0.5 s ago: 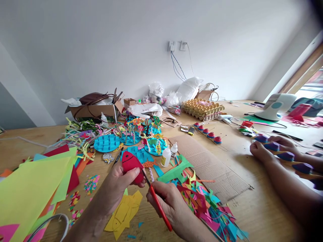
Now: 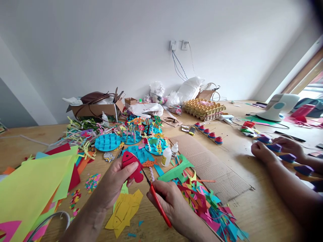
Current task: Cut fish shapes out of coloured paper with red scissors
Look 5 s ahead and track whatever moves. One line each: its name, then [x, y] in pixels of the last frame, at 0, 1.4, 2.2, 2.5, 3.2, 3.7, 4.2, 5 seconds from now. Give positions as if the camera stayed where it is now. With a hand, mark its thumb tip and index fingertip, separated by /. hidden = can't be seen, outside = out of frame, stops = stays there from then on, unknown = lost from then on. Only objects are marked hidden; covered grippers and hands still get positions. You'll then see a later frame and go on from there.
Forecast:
red-handled scissors: [155, 197] [164, 206] [176, 228] [192, 194] [174, 175] [169, 186] [164, 203] [164, 203]
red paper fish: [132, 165] [147, 175] [165, 192] [157, 186] [153, 178] [144, 169] stops
left hand: [140, 163]/[136, 168] [156, 173]/[153, 180] [172, 190]/[168, 198] [164, 187]/[162, 188] [159, 182]/[159, 183] [152, 173]/[153, 174] [152, 172]/[151, 170] [153, 173]/[153, 173]
right hand: [145, 193]/[160, 203] [156, 191]/[148, 202] [170, 208]/[163, 226] [179, 192]/[178, 199] [162, 183]/[164, 178] [158, 186]/[160, 191] [157, 200]/[163, 217] [156, 198]/[163, 217]

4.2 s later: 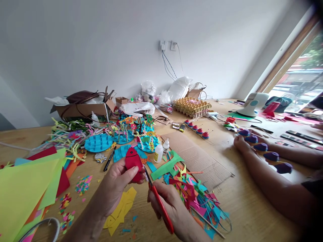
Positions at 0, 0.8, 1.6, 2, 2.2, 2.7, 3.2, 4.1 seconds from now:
red-handled scissors: [156, 195] [156, 195] [154, 197] [154, 197] [160, 191] [168, 172] [164, 174] [156, 197]
red paper fish: [134, 163] [136, 164] [134, 166] [133, 167] [134, 167] [142, 174] [143, 182] [140, 174]
left hand: [143, 167]/[143, 165] [144, 168]/[144, 168] [141, 166]/[140, 171] [142, 166]/[139, 171] [143, 167]/[141, 169] [150, 176]/[149, 177] [151, 179]/[147, 181] [147, 168]/[143, 168]
right hand: [149, 193]/[155, 207] [148, 191]/[155, 207] [146, 192]/[157, 207] [146, 193]/[155, 208] [149, 188]/[155, 198] [152, 180]/[156, 176] [150, 183]/[154, 181] [147, 194]/[149, 205]

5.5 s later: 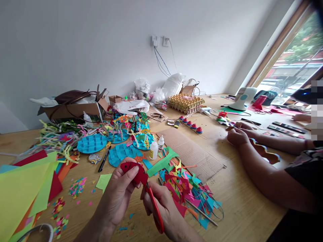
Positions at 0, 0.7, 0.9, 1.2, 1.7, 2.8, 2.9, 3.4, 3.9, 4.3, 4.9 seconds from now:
red-handled scissors: [152, 199] [156, 200] [159, 205] [167, 217] [175, 198] [154, 191] [154, 191] [153, 192] [151, 194] [151, 195] [153, 190]
red paper fish: [135, 172] [144, 177] [150, 181] [163, 190] [118, 179] hidden hidden hidden hidden hidden outside
yellow paper piece with fish outline: [120, 205] [120, 205] [120, 205] [120, 205] [120, 205] [120, 205] [120, 205] [120, 205] [120, 205] [120, 205] [137, 191]
left hand: [140, 167]/[136, 166] [147, 171]/[144, 172] [151, 174]/[148, 176] [160, 183]/[156, 184] [125, 172]/[125, 171] unknown
right hand: [143, 192]/[146, 206] [147, 189]/[141, 199] [151, 191]/[144, 202] [158, 201]/[156, 218] [166, 187]/[166, 205] [148, 189]/[152, 200] [148, 189]/[151, 200] [147, 190]/[153, 200] [146, 191]/[153, 201] [146, 192]/[153, 201] [144, 205]/[145, 195]

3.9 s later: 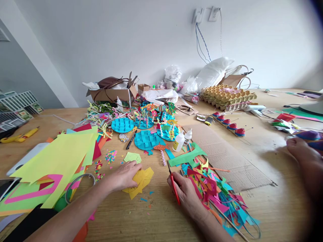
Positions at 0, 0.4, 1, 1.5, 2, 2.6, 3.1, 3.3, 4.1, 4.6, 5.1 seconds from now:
red-handled scissors: [173, 182] [173, 182] [177, 178] [183, 175] [188, 168] [183, 150] [178, 146] [175, 155] [168, 178] stops
yellow paper piece with fish outline: [142, 181] [142, 180] [159, 175] [170, 176] [160, 164] [154, 146] [145, 143] [134, 139] [137, 145] [140, 146] [143, 147]
left hand: [135, 183]/[142, 173] [133, 182]/[137, 179] [155, 181]/[165, 167] [170, 175]/[164, 156] [167, 166]/[167, 163] [166, 154]/[165, 153] [159, 151]/[159, 150] [150, 145]/[150, 152] [157, 150]/[156, 152] [158, 152]/[157, 159] [161, 153]/[161, 161]
right hand: [168, 177]/[174, 188] [168, 178]/[174, 188] [167, 188]/[167, 181] [171, 184]/[172, 176] [174, 176]/[177, 173] [169, 158]/[172, 153] [162, 153]/[165, 147] [162, 154]/[163, 159] [159, 171]/[162, 188] [160, 170]/[163, 188] [163, 171]/[156, 185]

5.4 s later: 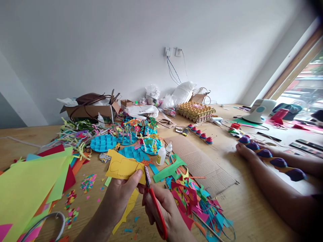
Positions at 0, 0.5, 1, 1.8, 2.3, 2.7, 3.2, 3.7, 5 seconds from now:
red-handled scissors: [153, 196] [154, 196] [154, 196] [154, 197] [154, 197] [154, 196] [154, 198] [154, 201] [153, 206]
yellow paper piece with fish outline: [125, 167] [127, 166] [127, 167] [127, 166] [127, 166] [129, 167] [129, 167] [130, 170] [130, 173]
left hand: [143, 171]/[144, 178] [144, 172]/[145, 177] [146, 172]/[147, 179] [145, 173]/[149, 179] [145, 173]/[146, 181] [146, 175]/[147, 183] [143, 175]/[144, 181] [145, 173]/[149, 176] [143, 180]/[147, 178]
right hand: [144, 190]/[141, 208] [146, 192]/[140, 208] [147, 192]/[143, 210] [147, 194]/[139, 209] [148, 196]/[149, 215] [149, 195]/[150, 213] [146, 199]/[152, 216] [146, 199]/[151, 217] [146, 203]/[156, 218]

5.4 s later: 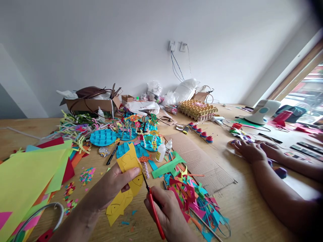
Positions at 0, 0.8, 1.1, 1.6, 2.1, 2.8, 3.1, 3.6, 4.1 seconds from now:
yellow paper piece with fish outline: [130, 167] [137, 171] [138, 172] [140, 173] [141, 174] [137, 173] [136, 172] [133, 172] [134, 171]
left hand: [142, 170]/[142, 172] [148, 171]/[145, 175] [149, 171]/[146, 176] [151, 173]/[148, 179] [150, 173]/[147, 179] [147, 173]/[146, 176] [146, 172]/[146, 175] [143, 175]/[144, 174] [143, 172]/[143, 173]
right hand: [144, 197]/[155, 210] [147, 193]/[149, 212] [151, 192]/[148, 211] [148, 189]/[151, 211] [153, 191]/[150, 209] [152, 193]/[147, 211] [151, 194]/[147, 213] [146, 195]/[154, 214] [145, 194]/[153, 212]

